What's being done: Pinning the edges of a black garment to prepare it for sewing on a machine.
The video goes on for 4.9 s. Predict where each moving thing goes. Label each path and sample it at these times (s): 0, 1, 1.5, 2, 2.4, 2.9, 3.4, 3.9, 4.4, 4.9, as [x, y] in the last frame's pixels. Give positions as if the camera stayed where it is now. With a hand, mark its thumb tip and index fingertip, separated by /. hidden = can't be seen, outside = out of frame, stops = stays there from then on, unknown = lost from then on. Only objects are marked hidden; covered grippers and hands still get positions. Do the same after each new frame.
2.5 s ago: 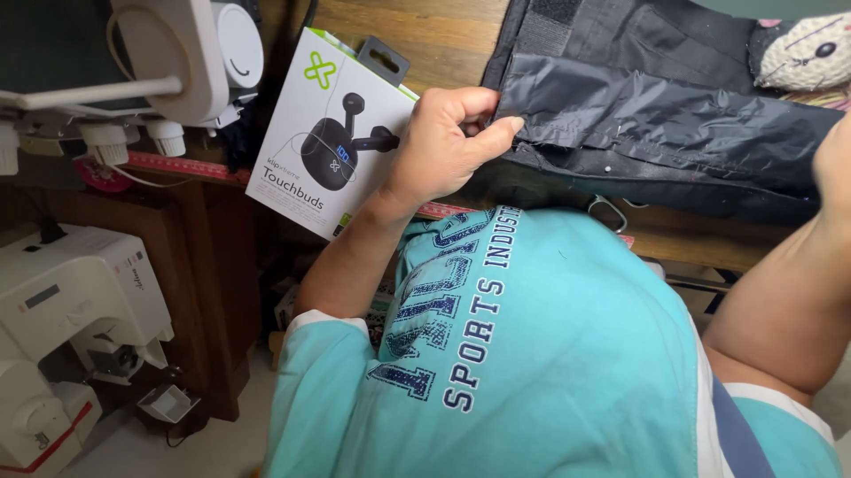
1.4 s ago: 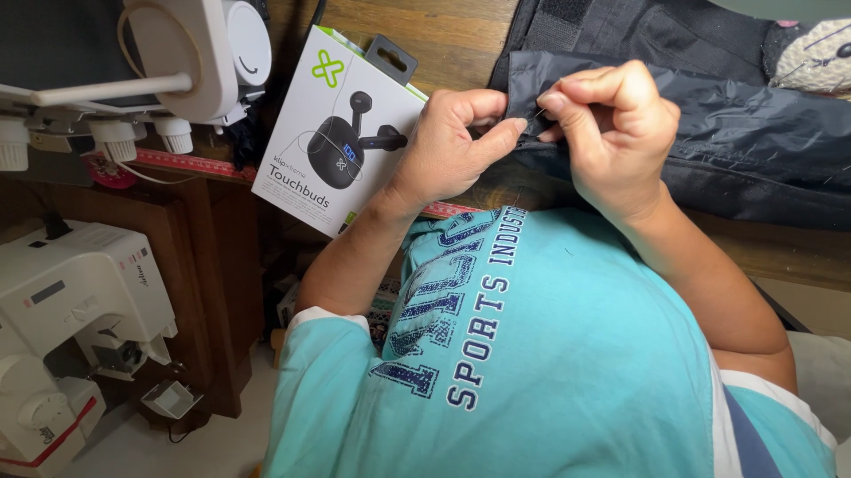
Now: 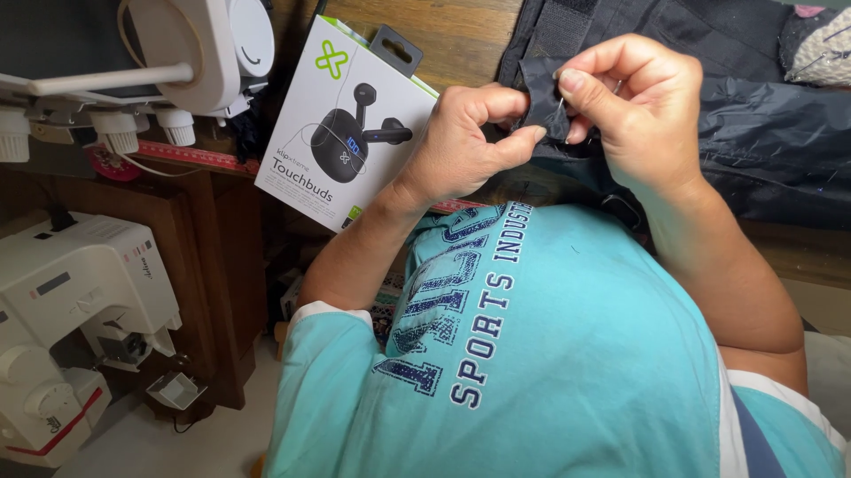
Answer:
black garment: [711, 119] [708, 121] [703, 120] [690, 114] [666, 128] [728, 85] [711, 86] [677, 65] [640, 120] [636, 122]
blue-headed sewing pin: [561, 101] [563, 102] [547, 100] [544, 116] stops
left hand: [537, 132]/[521, 141] [538, 130]/[525, 138] [537, 129]/[504, 142] [527, 119]/[496, 130] [541, 111]/[525, 126] [535, 127]/[545, 103] [537, 142]/[560, 114] [536, 142]/[541, 126] [538, 127]/[530, 127] [553, 151]/[535, 99]
right hand: [559, 74]/[568, 77] [567, 74]/[575, 86] [558, 92]/[569, 99] [534, 219]/[549, 165] [596, 146]/[624, 106] [620, 125]/[605, 126] [600, 147]/[591, 163] [587, 139]/[602, 138] [585, 143]/[612, 135] [581, 144]/[628, 141]

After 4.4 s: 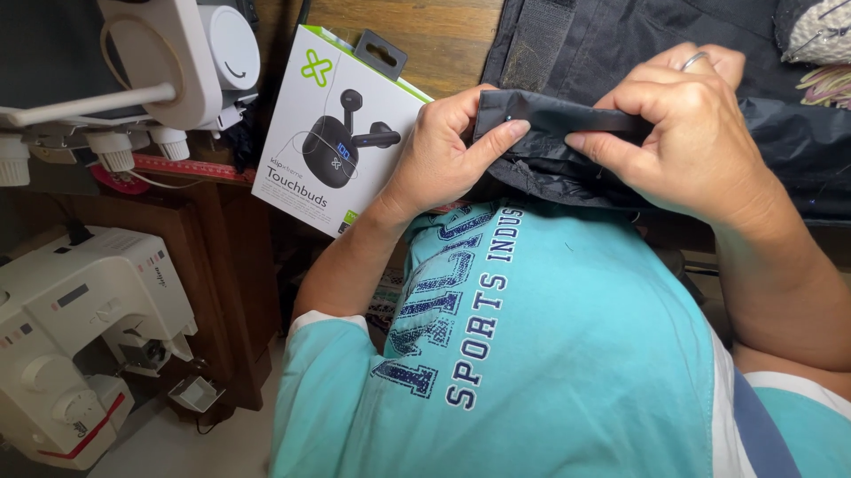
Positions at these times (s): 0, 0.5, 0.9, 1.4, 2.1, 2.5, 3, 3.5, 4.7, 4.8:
black garment: [625, 113] [622, 115] [626, 118] [666, 112] [659, 117] [703, 121] [697, 125] [699, 127] [645, 137] [653, 111]
white-headed sewing pin: hidden hidden hidden hidden [578, 216] [546, 143] stops
left hand: [521, 125]/[513, 126] [538, 149]/[517, 98] [542, 139]/[533, 93] [541, 136]/[525, 94] [537, 124]/[511, 94] [538, 138]/[517, 98] [539, 143]/[519, 95] [542, 154]/[526, 85] [533, 153]/[524, 97] [541, 152]/[530, 102]
right hand: [572, 138]/[600, 129] [570, 139]/[617, 134] [564, 142]/[611, 132] [620, 165]/[600, 175] [585, 216]/[587, 210] [560, 121]/[583, 124] [555, 111]/[585, 116] [547, 115]/[574, 118] [589, 106]/[601, 81] [610, 124]/[637, 55]

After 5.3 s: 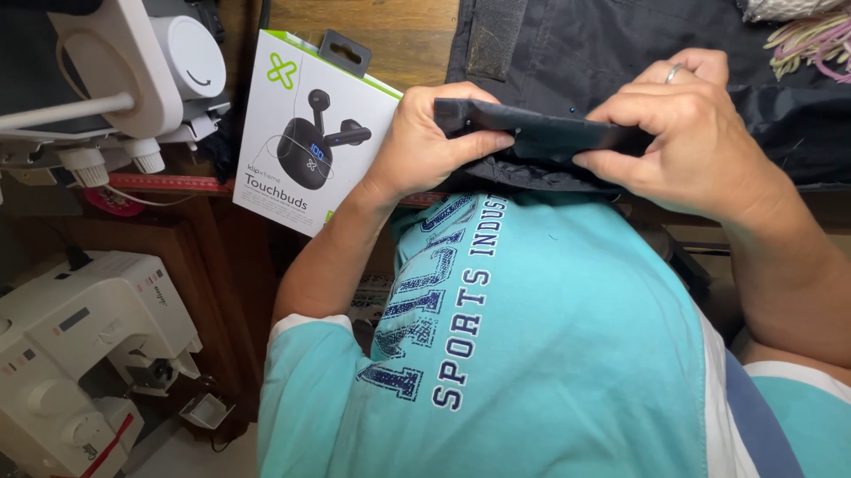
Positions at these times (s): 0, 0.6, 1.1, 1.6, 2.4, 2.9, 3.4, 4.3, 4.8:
black garment: [618, 130] [637, 102] [622, 124] [615, 104] [666, 99] [657, 99] [643, 78] [644, 82] [644, 86]
thin sewing pin: hidden hidden hidden hidden [663, 144] [653, 158] [588, 136] [582, 139] [587, 133]
left hand: [510, 139]/[506, 119] [491, 181]/[500, 179] [501, 140]/[492, 132] [529, 180]/[547, 81] [569, 150]/[560, 124] [567, 146]/[559, 122] [556, 159]/[562, 128] [556, 148]/[553, 115] [562, 149]/[553, 117]
right hand: [580, 157]/[589, 132] [601, 153]/[591, 167] [590, 160]/[616, 138] [579, 147]/[603, 116] [686, 136]/[657, 157] [679, 180]/[668, 180] [595, 123]/[617, 118] stops

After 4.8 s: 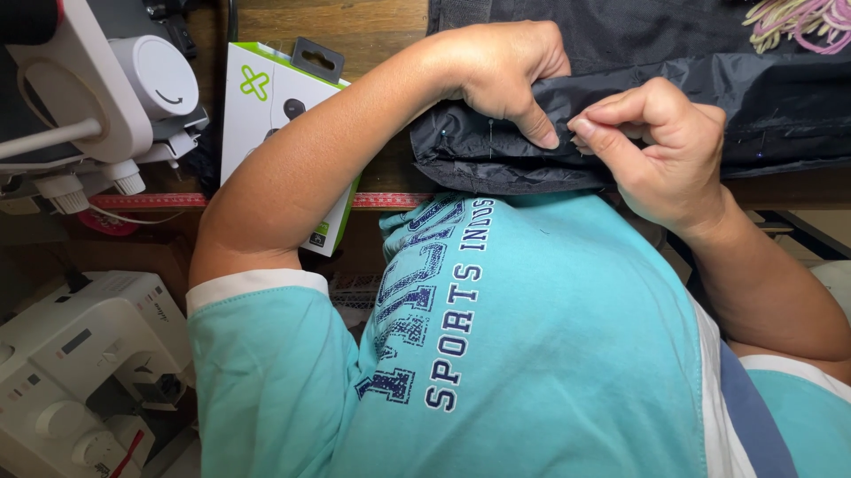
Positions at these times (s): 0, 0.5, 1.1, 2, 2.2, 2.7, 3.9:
black garment: [625, 82] [609, 76] [623, 70] [631, 130] [632, 132] [634, 120] [611, 141]
thin sewing pin: [570, 133] [565, 133] [564, 115] [572, 110] [571, 113] [573, 111] [573, 101]
left hand: [548, 150]/[537, 118] [547, 152]/[533, 111] [551, 148]/[532, 113] [554, 154]/[548, 124] [552, 153]/[544, 121] [556, 159]/[550, 130] [547, 152]/[545, 110]
right hand: [575, 121]/[598, 115] [568, 127]/[591, 113] [561, 112]/[587, 101] [566, 161]/[577, 87] [564, 154]/[575, 89] [576, 124]/[578, 102] [578, 95]/[583, 91]

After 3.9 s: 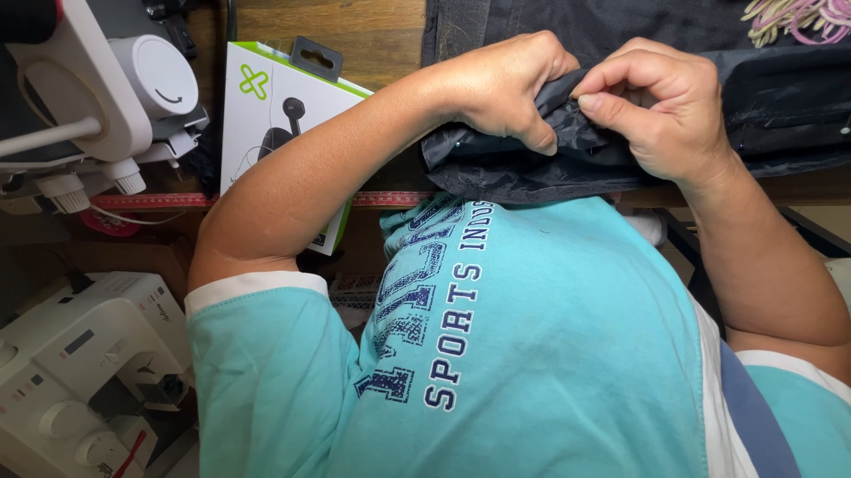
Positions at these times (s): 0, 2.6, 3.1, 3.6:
black garment: [612, 139] outside outside outside
left hand: [548, 151]/[545, 109] [488, 81]/[453, 77] outside [542, 72]/[504, 76]

